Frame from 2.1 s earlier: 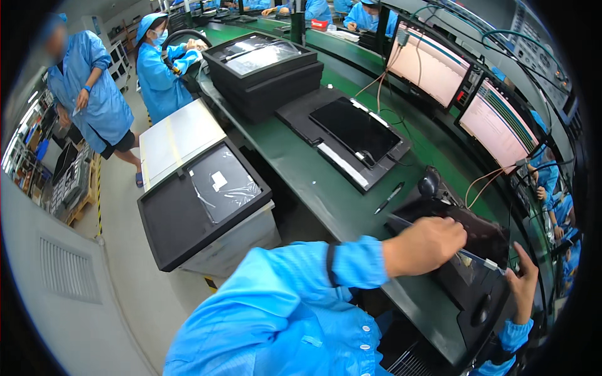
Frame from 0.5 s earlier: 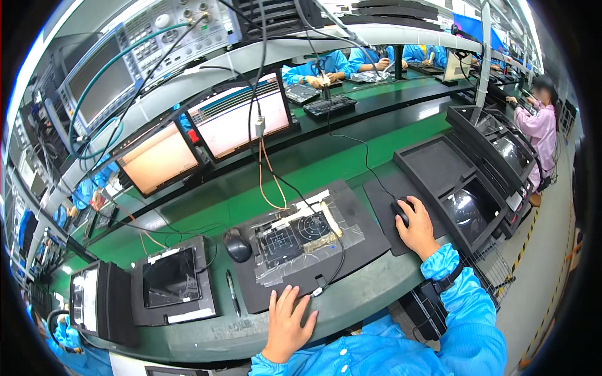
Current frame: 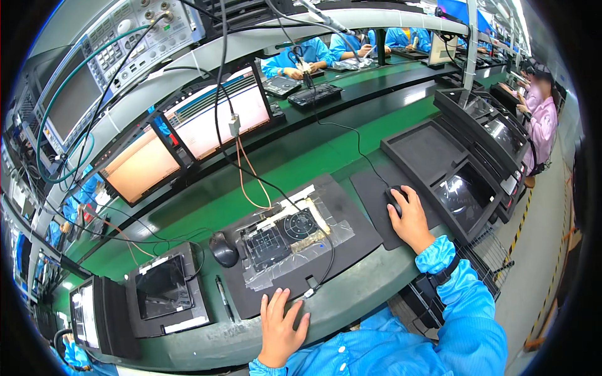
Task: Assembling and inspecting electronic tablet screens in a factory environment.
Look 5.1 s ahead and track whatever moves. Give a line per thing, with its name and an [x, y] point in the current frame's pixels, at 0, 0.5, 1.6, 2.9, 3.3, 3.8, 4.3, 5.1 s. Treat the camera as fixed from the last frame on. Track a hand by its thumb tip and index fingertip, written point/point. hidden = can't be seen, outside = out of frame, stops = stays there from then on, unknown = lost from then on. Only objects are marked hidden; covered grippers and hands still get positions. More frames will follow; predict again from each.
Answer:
film-wrapped gray tablet: [465, 195] [465, 195] [458, 220] [221, 337] [214, 348] [255, 375] [260, 374] [244, 349]
black USB cable: [311, 291] [311, 291] [311, 291] [290, 298] [302, 286] [290, 342] [297, 338] [353, 199]
left hand: [307, 317]/[301, 304] [301, 318]/[297, 305] [326, 297]/[365, 289] [195, 350]/[199, 335] [195, 362]/[191, 344] outside outside [238, 369]/[232, 352]
right hand: [391, 207]/[394, 190] [386, 206]/[395, 188] [523, 167]/[498, 177] [287, 321]/[276, 311] [295, 317]/[281, 307] [292, 359]/[271, 361] [296, 364]/[288, 362] [330, 327]/[342, 302]

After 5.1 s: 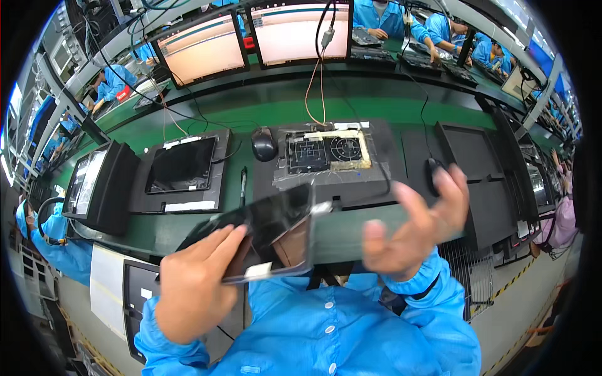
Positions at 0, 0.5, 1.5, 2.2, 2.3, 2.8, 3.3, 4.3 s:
film-wrapped gray tablet: [256, 235] [344, 158] [337, 152] stops
black pen: [243, 185] [243, 185] [243, 185] [243, 185] [243, 185] [186, 264] [163, 284] [172, 343]
left hand: [235, 258]/[241, 233] [343, 189]/[345, 158] [313, 211]/[300, 174] [201, 298]/[196, 293] [190, 304]/[184, 300] [182, 351]/[163, 351] [187, 347]/[171, 352] [187, 348]/[160, 352]
right hand: [366, 232]/[390, 206] [390, 169]/[384, 158] [320, 181]/[320, 168] [280, 197]/[265, 184] [276, 199]/[259, 191] [191, 258]/[175, 252] [159, 293]/[161, 291] [170, 352]/[167, 350]

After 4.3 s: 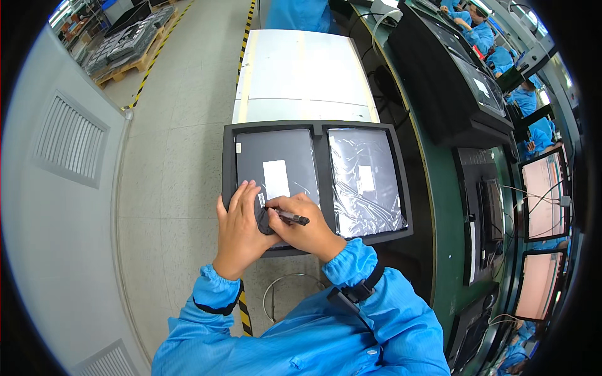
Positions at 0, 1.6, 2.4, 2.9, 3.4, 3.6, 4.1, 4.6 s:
black foam tray: outside outside [498, 307] [353, 221] [461, 303] stops
black pen: [288, 216] [470, 283] stops
left hand: [280, 230]/[257, 188] [379, 138]/[376, 128] [411, 365]/[442, 331] [294, 219]/[309, 228] [435, 287]/[442, 279] [447, 284]/[476, 265] [460, 242]/[478, 217] [484, 220]/[497, 223]
right hand: [271, 215]/[270, 206] [464, 331]/[480, 323] outside [388, 326]/[397, 315] [420, 355]/[427, 353] [431, 361]/[438, 360] [480, 264]/[484, 263] [508, 267]/[519, 257]

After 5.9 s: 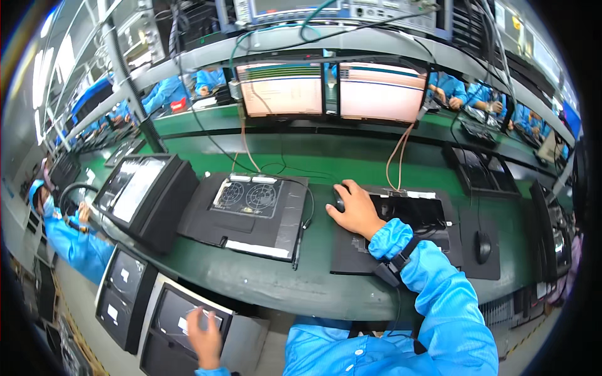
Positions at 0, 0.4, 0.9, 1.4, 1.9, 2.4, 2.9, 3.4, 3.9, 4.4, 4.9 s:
film-wrapped gray tablet: [499, 174] [499, 174] [499, 174] [499, 174] [499, 174] [542, 241] [554, 222] [300, 291] [170, 283] [226, 272] [222, 275]
black foam tray: [483, 172] [483, 172] [479, 166] [500, 182] [519, 244] stops
black USB cable: [307, 224] [307, 224] [307, 224] [307, 224] [307, 224] [307, 224] [307, 224] [323, 202] [306, 225] [284, 279] [275, 284]
left hand: [206, 316]/[195, 311] [314, 290]/[314, 284] [301, 288]/[300, 290] [296, 286]/[292, 291] [304, 282]/[302, 285] [316, 288]/[315, 290] [387, 320]/[387, 280] [295, 324]/[297, 304] [185, 303]/[185, 288] [220, 291]/[228, 275] [216, 290]/[223, 275]
right hand: [330, 207]/[338, 186] [426, 192]/[436, 172] [445, 181]/[451, 184] [512, 210]/[512, 199] [525, 283]/[526, 283] [501, 261]/[507, 254] [558, 197]/[555, 202] [324, 201]/[323, 196] [313, 231]/[312, 225] [299, 288]/[296, 276] [287, 291]/[285, 280]

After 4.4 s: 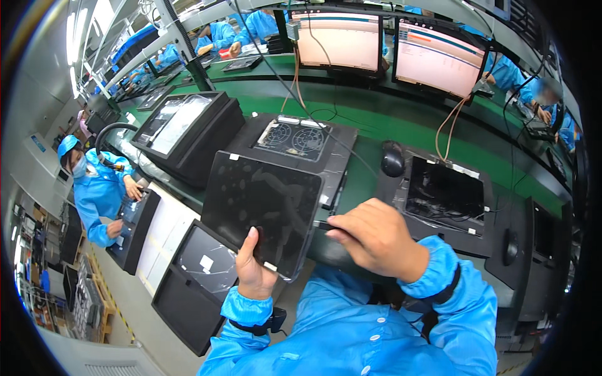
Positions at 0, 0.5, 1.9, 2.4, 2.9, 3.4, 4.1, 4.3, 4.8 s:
film-wrapped gray tablet: [446, 194] [446, 194] [446, 194] [446, 194] [446, 194] [453, 195] [181, 307] [185, 312] hidden
film-wrapped gray tablet: [261, 212] [256, 215] [299, 149] [294, 147] stops
black USB cable: [488, 210] [488, 210] [488, 210] [488, 210] [481, 205] [505, 196] [480, 227] [470, 238] [444, 262]
black USB cable: [322, 225] [311, 228] hidden [339, 157] stops
left hand: [251, 231]/[262, 215] [247, 230]/[257, 215] [276, 180]/[259, 148] [273, 178]/[254, 146] [439, 235]/[439, 196] [448, 223]/[457, 192] [170, 311]/[170, 308] [177, 316]/[178, 313] [307, 263]/[306, 258]
right hand: [334, 237]/[334, 223] [321, 239]/[322, 226] [317, 188]/[316, 172] [362, 260]/[355, 239] [482, 213]/[481, 202] [502, 202]/[506, 196] [435, 234]/[432, 221] [433, 237]/[430, 225] [508, 227]/[519, 218]

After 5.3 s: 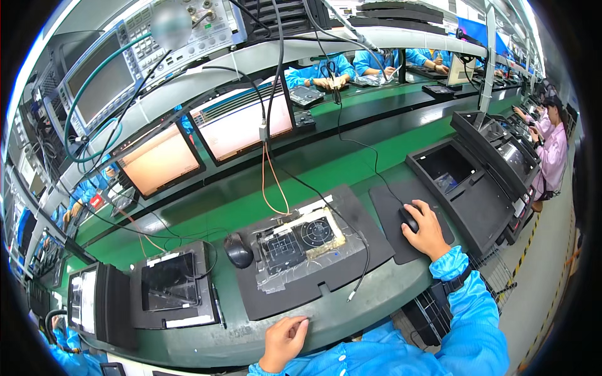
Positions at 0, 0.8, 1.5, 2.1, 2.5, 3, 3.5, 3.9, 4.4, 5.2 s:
film-wrapped gray tablet: [446, 167] [446, 167] [439, 161] [420, 198] [271, 336] [285, 363] [291, 369] [285, 356] [311, 249] [306, 243]
black USB cable: [353, 293] [353, 293] [353, 293] [353, 293] [353, 293] [311, 341] [317, 349] [355, 220] stops
left hand: [307, 322]/[306, 319] [304, 320]/[303, 316] [295, 318]/[295, 317] [288, 305]/[314, 286] [249, 343]/[256, 331] outside/[258, 374] outside [262, 366]/[261, 357] [250, 281]/[245, 282] [294, 282]/[274, 254]
right hand: [406, 226]/[409, 206] [408, 224]/[410, 208] [457, 162]/[457, 171] [453, 191]/[441, 187] [358, 294]/[350, 285] [323, 340]/[314, 335] [332, 345]/[323, 343] [328, 336]/[334, 324] [361, 225]/[350, 224] [361, 255]/[355, 236]

